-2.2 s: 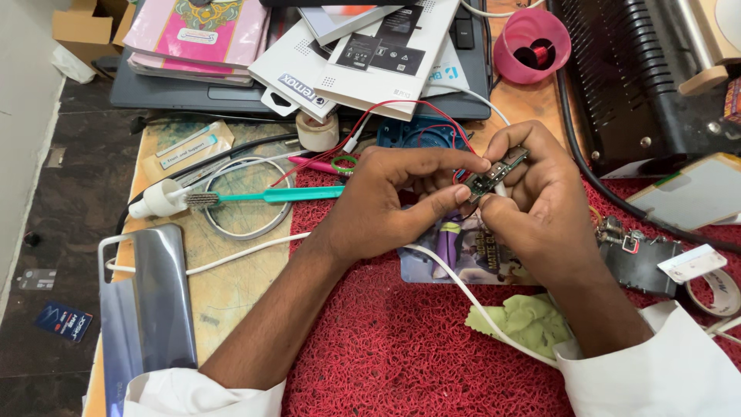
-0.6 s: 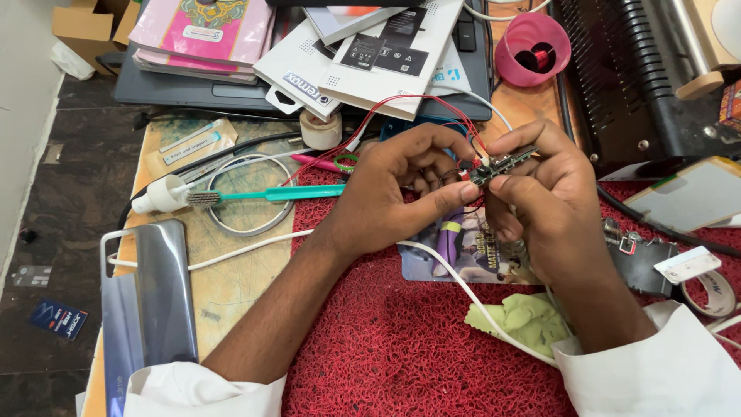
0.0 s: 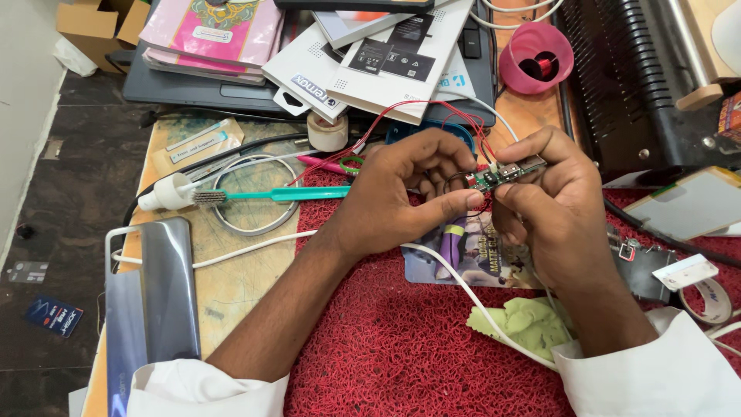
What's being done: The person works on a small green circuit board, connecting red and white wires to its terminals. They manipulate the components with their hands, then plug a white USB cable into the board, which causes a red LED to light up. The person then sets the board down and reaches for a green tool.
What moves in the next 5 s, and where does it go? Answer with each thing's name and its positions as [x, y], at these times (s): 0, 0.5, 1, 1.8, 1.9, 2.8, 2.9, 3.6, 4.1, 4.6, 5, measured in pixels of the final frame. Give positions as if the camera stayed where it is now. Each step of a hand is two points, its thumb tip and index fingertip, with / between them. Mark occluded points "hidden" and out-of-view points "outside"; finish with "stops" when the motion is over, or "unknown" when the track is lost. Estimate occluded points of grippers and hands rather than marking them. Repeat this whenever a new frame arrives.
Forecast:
small green circuit board with red wires: [505, 174] [508, 173] [506, 168] [511, 168] [512, 168] [510, 165] [506, 166] [504, 165] [508, 159] [506, 160] [508, 152]
white USB cable: [549, 299] [547, 295] [521, 209] [523, 204] [524, 203] [523, 205] [524, 207] [535, 206] [538, 199] [537, 200] [542, 190]
left hand: [477, 203]/[471, 169] [475, 204]/[464, 168] [475, 194]/[465, 168] [477, 191]/[468, 168] [478, 191]/[468, 168] [470, 183]/[463, 163] [467, 181]/[464, 161] [466, 180]/[468, 169] [466, 173]/[471, 159] [465, 175]/[467, 164] [469, 166]/[470, 156]
right hand: [506, 186]/[506, 159] [503, 188]/[507, 162] [512, 180]/[504, 157] [524, 176]/[508, 159] [527, 177]/[511, 160] [543, 168]/[510, 156] [539, 172]/[509, 160] [535, 170]/[501, 158] [541, 166]/[505, 151] [541, 166]/[506, 152] [537, 160]/[506, 143]

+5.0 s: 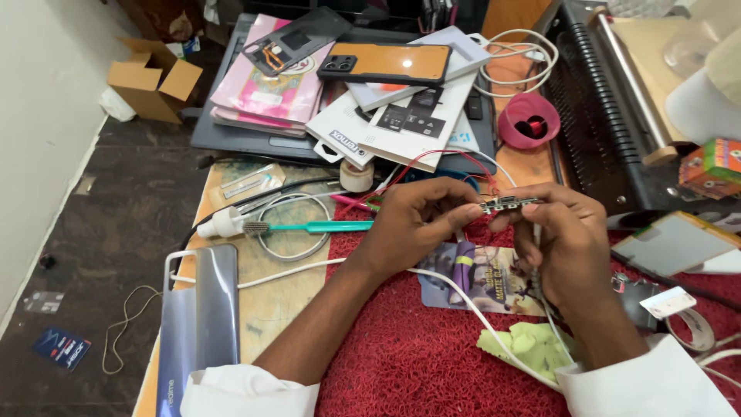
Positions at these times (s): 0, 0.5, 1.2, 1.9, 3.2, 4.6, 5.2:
small green circuit board with red wires: [508, 204] [505, 202] [506, 206] [505, 204] [494, 202] [500, 208] [502, 210]
white USB cable: [537, 236] [538, 238] [534, 237] [533, 236] [534, 270] stops
right hand: [532, 211]/[507, 196] [532, 210]/[507, 201] [532, 214]/[500, 200] [529, 213]/[501, 198] [520, 212]/[498, 196] [513, 217]/[505, 199] [514, 219]/[506, 202]

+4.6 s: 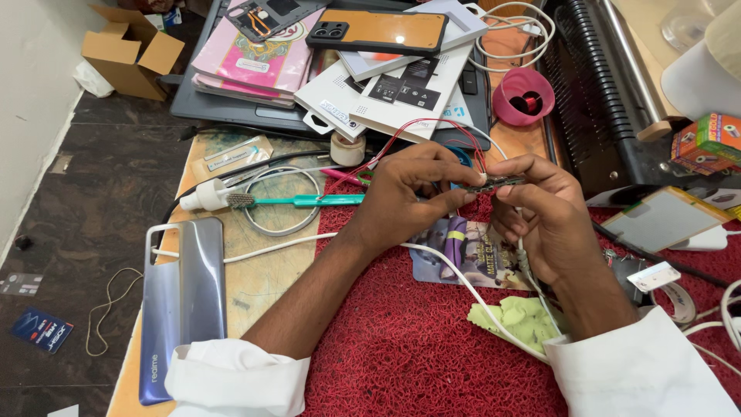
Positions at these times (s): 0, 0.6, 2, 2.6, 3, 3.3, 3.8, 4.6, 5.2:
white USB cable: [521, 248] [523, 249] [522, 252] [515, 245] [513, 244] [518, 249] [521, 257] [515, 206] [514, 204]
left hand: [467, 200]/[478, 178] [467, 204]/[478, 182] [466, 204]/[473, 160] [464, 194]/[471, 167] [464, 199]/[471, 167] [469, 204]/[474, 164] [465, 203]/[472, 163] [463, 202]/[472, 161] [461, 200]/[470, 156]
right hand: [505, 193]/[498, 175] [506, 195]/[499, 178] [502, 195]/[496, 177] [490, 187]/[486, 173] [488, 194]/[478, 169] [489, 201]/[492, 172] [486, 199]/[489, 171] [477, 199]/[480, 170] [479, 199]/[482, 173]

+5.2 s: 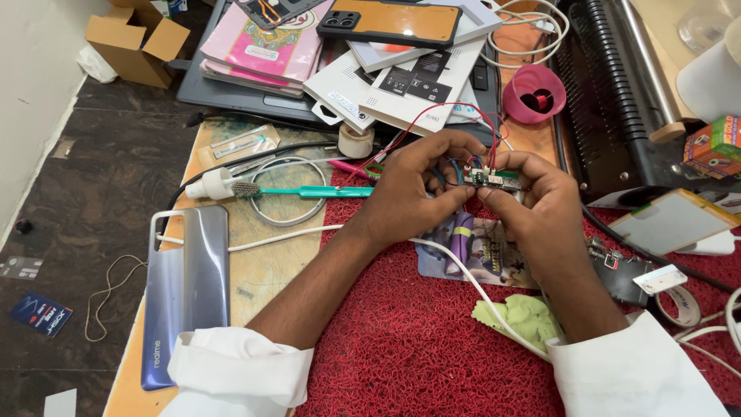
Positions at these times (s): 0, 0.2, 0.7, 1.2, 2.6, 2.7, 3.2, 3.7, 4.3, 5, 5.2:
small green circuit board with red wires: [491, 178] [491, 179] [489, 180] [487, 181] [486, 179] [486, 178] [485, 181] [485, 179] [481, 178] stops
left hand: [467, 193]/[477, 149] [468, 195]/[476, 154] [465, 196]/[476, 152] [465, 196]/[475, 158] [462, 185]/[476, 173] [462, 185]/[476, 173] [459, 192]/[474, 174] [466, 191]/[474, 142] [465, 190]/[476, 142] [466, 191]/[460, 159] [464, 191]/[459, 162]

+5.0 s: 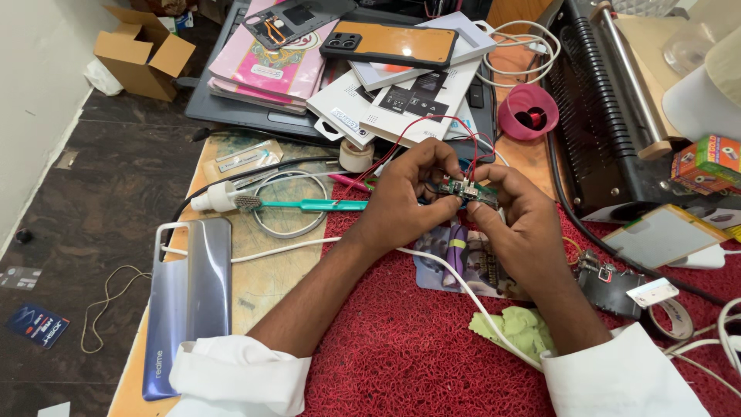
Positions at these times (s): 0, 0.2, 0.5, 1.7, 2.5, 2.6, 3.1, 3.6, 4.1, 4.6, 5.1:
left hand: [460, 204]/[454, 174] [458, 205]/[454, 176] [457, 200]/[451, 179] [458, 204]/[449, 188] [457, 205]/[450, 189] [456, 204]/[450, 190] [457, 205]/[450, 189] [457, 204]/[450, 189] [457, 206]/[451, 189] [456, 204]/[454, 181] [459, 206]/[456, 170]
right hand: [473, 207]/[473, 175] [478, 212]/[472, 176] [486, 207]/[473, 174] stops

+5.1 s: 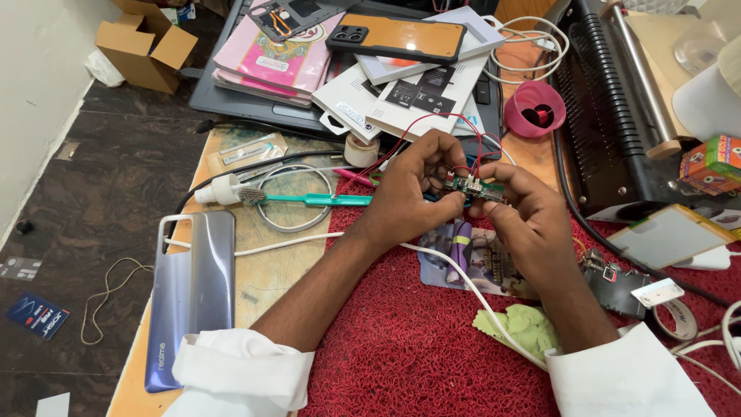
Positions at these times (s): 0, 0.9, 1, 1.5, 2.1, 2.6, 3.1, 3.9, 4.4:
small green circuit board with red wires: [477, 188] [477, 188] [477, 188] [477, 189] [477, 189] [476, 192] [480, 205] stops
white USB cable: hidden hidden hidden hidden hidden [507, 210] [513, 230] [520, 231] [532, 247]
left hand: [462, 201]/[459, 164] [461, 201]/[459, 165] [460, 202]/[460, 166] [462, 201]/[458, 167] [459, 201]/[458, 164] [463, 203]/[464, 158] [466, 220]/[468, 175] stops
right hand: [489, 206]/[479, 174] [491, 206]/[479, 175] [491, 207]/[479, 175] [491, 206]/[480, 177] [489, 206]/[476, 178] [482, 213]/[479, 178] [504, 188]/[500, 191] [540, 170]/[532, 173] [569, 153]/[558, 155]

